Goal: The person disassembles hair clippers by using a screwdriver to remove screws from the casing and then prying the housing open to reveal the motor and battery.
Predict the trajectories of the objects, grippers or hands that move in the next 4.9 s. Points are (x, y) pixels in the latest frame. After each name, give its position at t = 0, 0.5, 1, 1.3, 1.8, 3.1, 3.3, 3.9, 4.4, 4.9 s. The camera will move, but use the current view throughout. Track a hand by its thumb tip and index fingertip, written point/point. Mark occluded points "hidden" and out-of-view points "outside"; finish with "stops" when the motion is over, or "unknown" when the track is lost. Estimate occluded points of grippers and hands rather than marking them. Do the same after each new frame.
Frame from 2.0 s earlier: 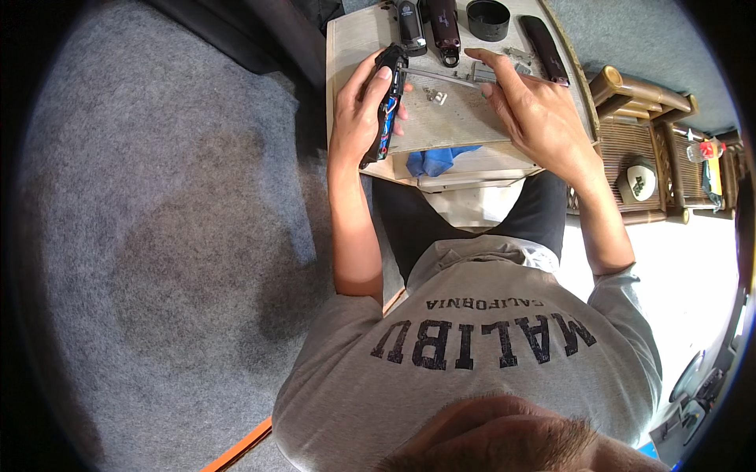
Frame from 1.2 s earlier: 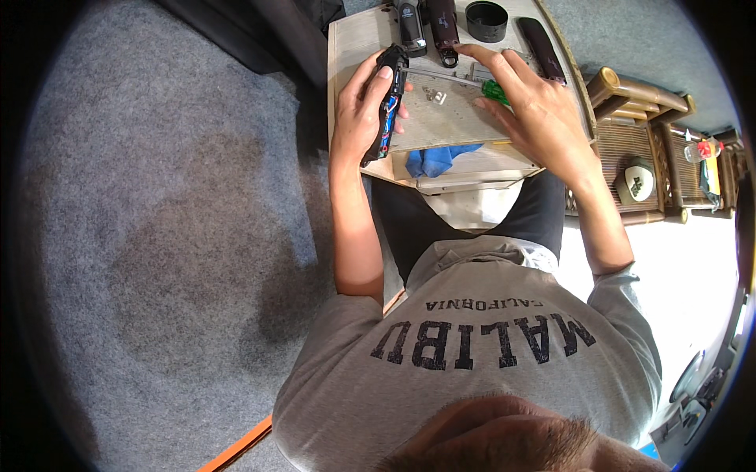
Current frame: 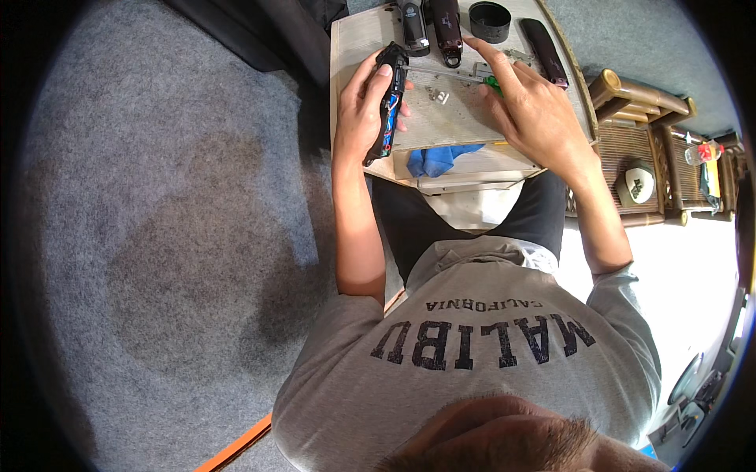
green-handled screwdriver: (481, 80) (480, 83) (478, 82) (472, 75) (414, 63) (410, 70) stops
right hand: (491, 93)/(470, 43) (494, 97)/(468, 45) (484, 98)/(470, 58) (469, 90)/(471, 70) (406, 73)/(412, 61) (410, 81)/(415, 63) stops

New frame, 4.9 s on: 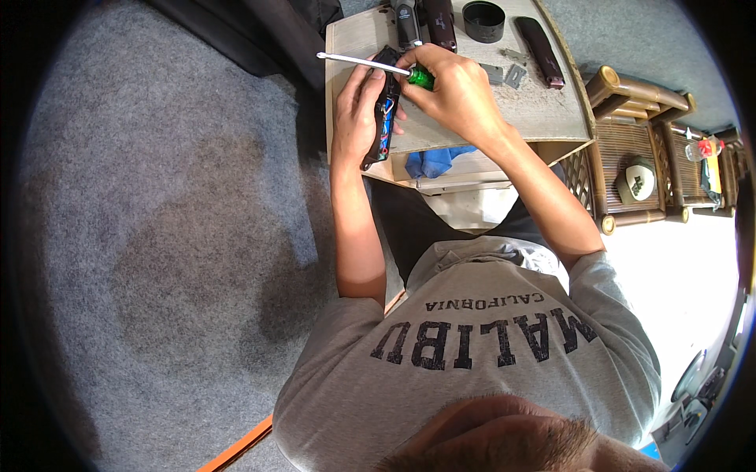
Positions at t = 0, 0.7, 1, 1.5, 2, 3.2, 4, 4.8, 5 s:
black hair clipper with exposed blue battery: (385, 106) (386, 106) (387, 107) (386, 108) (382, 104) (375, 105) (367, 108) stops
green-handled screwdriver: (405, 73) (403, 73) (407, 67) (408, 67) (446, 52) (467, 81) (461, 98) stops
left hand: (380, 71)/(392, 64) (385, 73)/(395, 62) (385, 75)/(394, 63) (384, 74)/(390, 60) (371, 67)/(385, 58) (358, 70)/(381, 63) (338, 77)/(373, 70) (342, 74)/(371, 65) (344, 73)/(373, 64)
right hand: (405, 84)/(409, 65) (403, 86)/(416, 71) (405, 85)/(415, 69) (404, 81)/(413, 66) (444, 64)/(452, 49) (483, 102)/(480, 80) (477, 112)/(468, 95) stops

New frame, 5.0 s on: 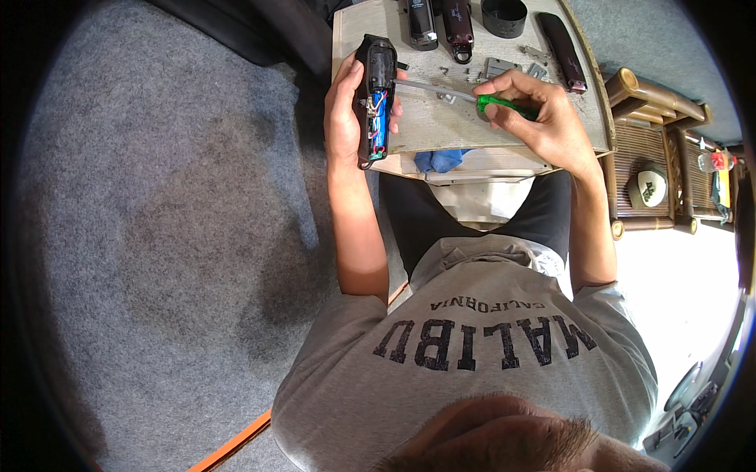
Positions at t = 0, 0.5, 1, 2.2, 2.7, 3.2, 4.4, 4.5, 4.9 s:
green-handled screwdriver: (474, 99) (483, 95) (482, 100) (482, 99) (477, 91) (478, 93) (470, 75) stops
left hand: (352, 64)/(383, 54) (378, 65)/(397, 52) (380, 65)/(396, 51) (375, 63)/(395, 55) (360, 63)/(389, 60) (366, 62)/(392, 60) (354, 61)/(382, 61) stops
right hand: (492, 112)/(480, 95) (500, 97)/(484, 95) (498, 92)/(505, 94) (505, 95)/(511, 75) (497, 107)/(503, 64) (520, 87)/(517, 67) (521, 83)/(527, 63) (520, 78)/(523, 72) (534, 76)/(534, 63)

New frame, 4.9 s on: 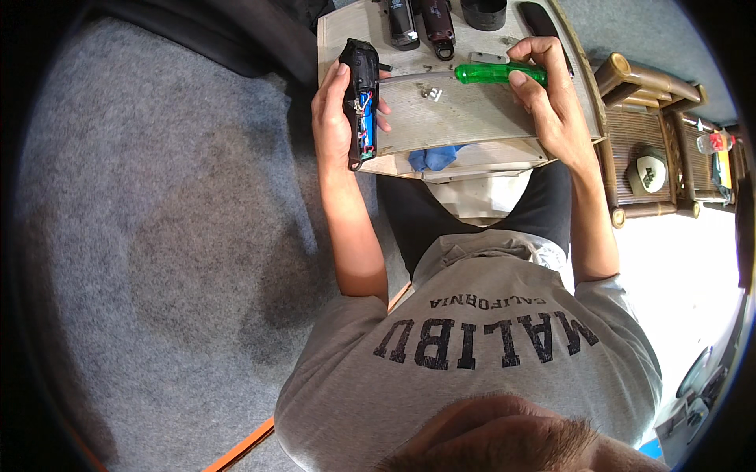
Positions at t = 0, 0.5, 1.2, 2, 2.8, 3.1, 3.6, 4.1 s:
right hand: (516, 67)/(517, 53) (506, 65)/(511, 45) (504, 65)/(507, 47) (507, 64)/(505, 58) (497, 74)/(502, 46) (496, 73)/(500, 43) (493, 76)/(496, 46) (482, 92)/(481, 63)

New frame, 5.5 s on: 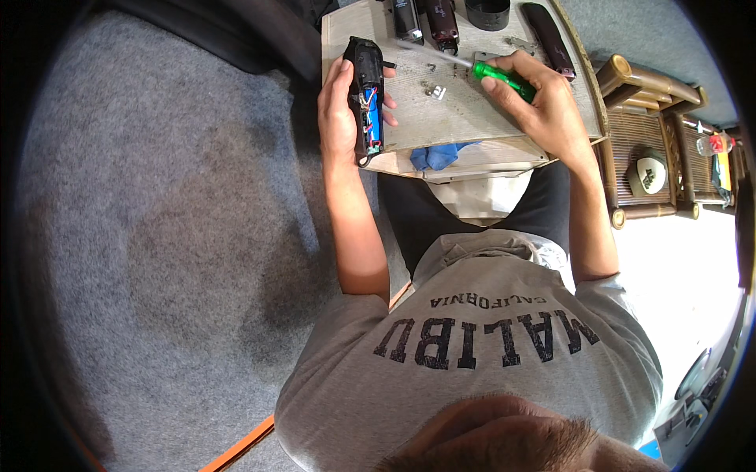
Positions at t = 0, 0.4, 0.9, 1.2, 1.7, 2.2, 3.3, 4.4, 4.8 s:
green-handled screwdriver: (471, 67) (445, 51) (400, 71) (398, 78) (397, 82) (457, 43) (480, 52) (467, 95) (462, 90)
left hand: (342, 63)/(371, 61) (349, 62)/(378, 60) (353, 67)/(382, 63) (356, 65)/(385, 64) (360, 63)/(387, 64) (359, 61)/(388, 59) (358, 62)/(387, 58) (362, 63)/(371, 42) (361, 61)/(367, 41)
right hand: (486, 89)/(487, 70) (434, 79)/(441, 63) (402, 87)/(404, 73) (409, 91)/(407, 74) (402, 98)/(412, 72) (455, 64)/(467, 46) (482, 72)/(496, 47) (479, 107)/(477, 88) (473, 111)/(479, 82)

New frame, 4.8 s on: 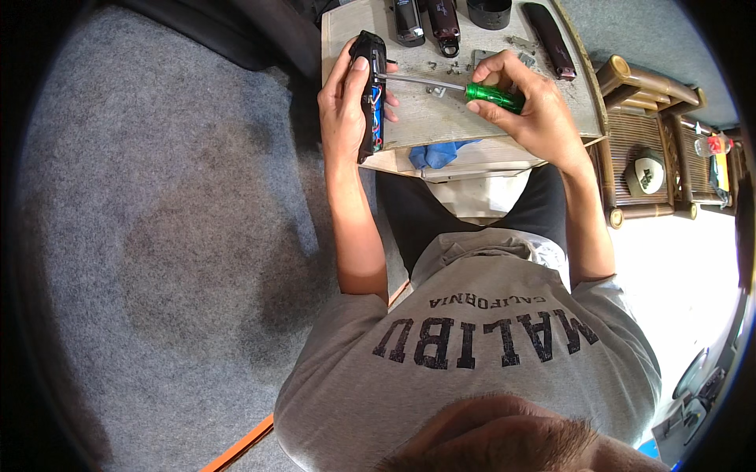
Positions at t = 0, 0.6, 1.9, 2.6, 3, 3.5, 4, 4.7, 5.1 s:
right hand: (474, 109)/(480, 80) (473, 101)/(478, 64) (477, 95)/(471, 60) (480, 98)/(472, 55) (479, 93)/(473, 53) (476, 89)/(473, 48) (478, 87)/(475, 52) (480, 90)/(475, 54) (481, 94)/(472, 58)

